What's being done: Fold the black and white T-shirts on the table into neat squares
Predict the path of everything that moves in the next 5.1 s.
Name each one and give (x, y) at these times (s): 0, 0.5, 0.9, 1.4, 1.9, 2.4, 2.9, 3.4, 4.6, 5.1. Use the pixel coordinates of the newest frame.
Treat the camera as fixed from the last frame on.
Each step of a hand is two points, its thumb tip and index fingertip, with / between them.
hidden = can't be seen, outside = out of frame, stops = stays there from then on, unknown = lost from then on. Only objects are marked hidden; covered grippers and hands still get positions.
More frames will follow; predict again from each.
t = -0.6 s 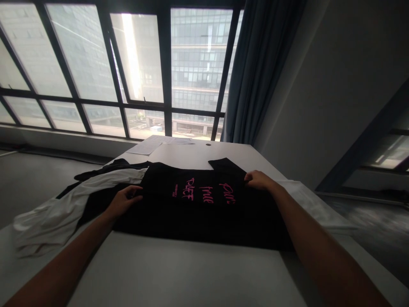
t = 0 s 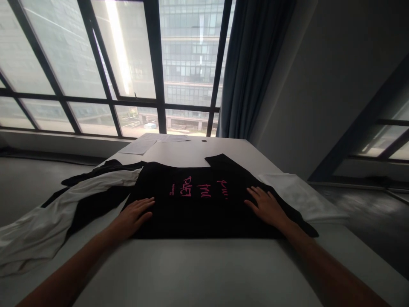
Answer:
black T-shirt with pink print: (201, 198) (201, 198) (198, 201) (192, 199) (200, 206) (202, 210) (204, 208) (199, 207) (200, 202) (209, 216)
left hand: (149, 212)/(154, 201) (148, 223)/(155, 207) (158, 173)/(159, 171) (156, 167)/(159, 164) (143, 172)/(146, 171) (134, 191)/(139, 189) (153, 210)/(158, 197) (156, 212)/(161, 199) (180, 231)/(176, 232) (178, 263)/(187, 253)
right hand: (246, 202)/(246, 191) (268, 219)/(268, 209) (235, 165)/(235, 167) (225, 163)/(224, 158) (259, 183)/(256, 180) (274, 202)/(275, 199) (256, 204)/(265, 197) (248, 193)/(246, 188) (228, 195)/(223, 193) (222, 278)/(216, 256)

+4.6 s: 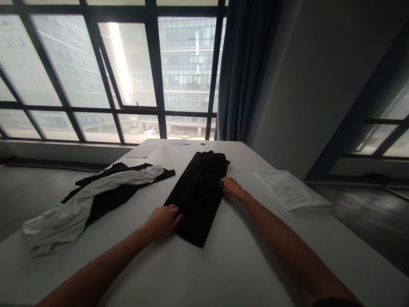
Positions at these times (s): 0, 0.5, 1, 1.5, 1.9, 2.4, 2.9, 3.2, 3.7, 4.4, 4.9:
black T-shirt with pink print: (199, 193) (207, 201) (208, 211) (211, 205) (212, 204) (212, 205) (212, 205) (213, 205) (212, 183) (211, 186) (211, 197)
left hand: (183, 216)/(179, 218) (182, 240)/(189, 233) (188, 232)/(194, 228) (197, 226)/(201, 219) (197, 228)/(200, 210) (199, 237)/(208, 221) (185, 223)/(192, 224) (184, 220)/(192, 223) (192, 180)/(190, 183) (189, 201)/(188, 195) (190, 199)/(189, 200)
right hand: (224, 188)/(220, 187) (219, 249)/(213, 235) (243, 239)/(232, 241) (229, 204)/(229, 198) (236, 203)/(233, 195) (220, 206)/(219, 194) (252, 220)/(235, 208) (250, 228)/(236, 227) (232, 182)/(232, 185) (236, 199)/(235, 184) (240, 195)/(239, 183)

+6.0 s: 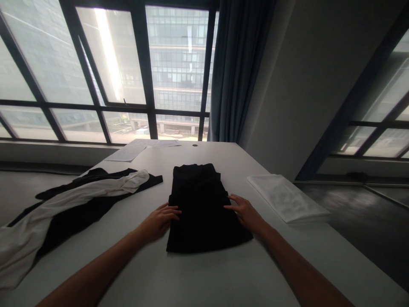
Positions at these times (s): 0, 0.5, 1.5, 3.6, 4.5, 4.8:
black T-shirt with pink print: (201, 209) (194, 195) (191, 196) (278, 190) (284, 190) (284, 190)
white T-shirt: (51, 211) (51, 211) (51, 211) (51, 211) (49, 209) (155, 203)
left hand: (168, 221)/(180, 220) (165, 191)/(168, 193) (186, 202)/(184, 191) (168, 200)/(168, 196) (125, 176)/(124, 177) (202, 197)/(207, 190)
right hand: (233, 211)/(224, 207) (222, 186)/(219, 188) (195, 197)/(199, 188) (293, 181)/(302, 183) (238, 190)/(236, 188) (211, 206)/(208, 190)

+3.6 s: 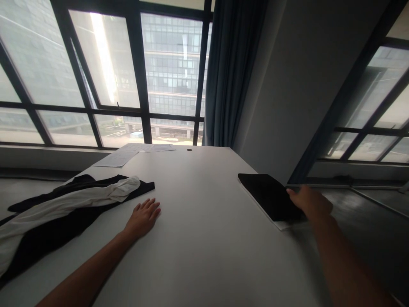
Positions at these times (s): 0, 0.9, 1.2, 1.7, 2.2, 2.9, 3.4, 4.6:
white T-shirt: (48, 211) (10, 232) (137, 224) (182, 214) (188, 195) (172, 224) (180, 216) (183, 250)
left hand: (159, 209)/(160, 204) (113, 184)/(112, 185) (195, 207)/(199, 199) (151, 235)/(158, 206) (135, 195)/(141, 191) (144, 239)/(154, 229) (134, 238)/(142, 227) (156, 217)/(156, 214)
right hand: (286, 187)/(294, 188) (232, 197)/(230, 195) (205, 215)/(201, 198) (246, 199)/(245, 191) (243, 196)/(240, 191) (233, 203)/(231, 202) (235, 212)/(231, 205) (241, 216)/(242, 214)

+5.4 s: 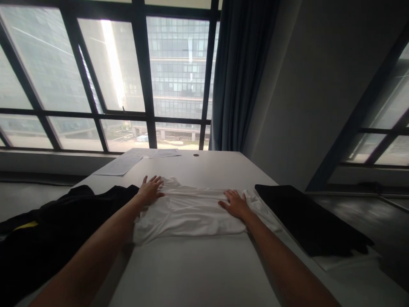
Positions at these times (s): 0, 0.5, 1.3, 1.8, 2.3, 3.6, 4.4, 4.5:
white T-shirt: (195, 211) (196, 213) (207, 260) (197, 241) (197, 241) (196, 245) stops
left hand: (164, 193)/(165, 184) (153, 207)/(152, 208) outside/(147, 265) (159, 211)/(160, 204) (167, 202)/(166, 195) (100, 296)/(104, 294) (112, 256)/(114, 249) (109, 266)/(115, 249)
right hand: (220, 202)/(224, 194) (247, 215)/(247, 214) (313, 282)/(323, 282) (225, 215)/(229, 203) (228, 216)/(232, 204) (300, 277)/(294, 272) (283, 244)/(282, 237) (284, 250)/(281, 233)

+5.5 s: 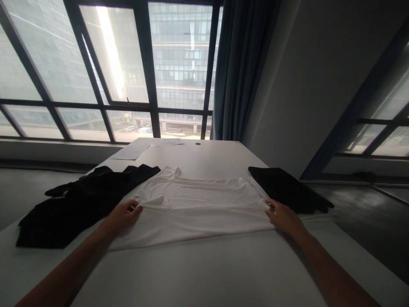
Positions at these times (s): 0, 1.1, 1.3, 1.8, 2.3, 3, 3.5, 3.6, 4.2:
white T-shirt: (198, 211) (194, 209) (196, 210) (196, 210) (203, 209) (201, 213) (200, 215) (200, 215) (210, 207)
left hand: (146, 208)/(140, 212) (151, 196)/(153, 190) (164, 217)/(167, 203) (168, 174)/(169, 171) (168, 168)/(171, 167) (148, 202)/(146, 205) (171, 218)/(169, 203) (171, 219)/(169, 203) (176, 184)/(177, 178)
right hand: (267, 209)/(264, 202) (227, 203)/(224, 200) (222, 209)/(218, 198) (238, 183)/(233, 178) (243, 183)/(240, 183) (261, 191)/(253, 189) (236, 200)/(233, 192) (235, 200)/(233, 192) (235, 210)/(243, 207)

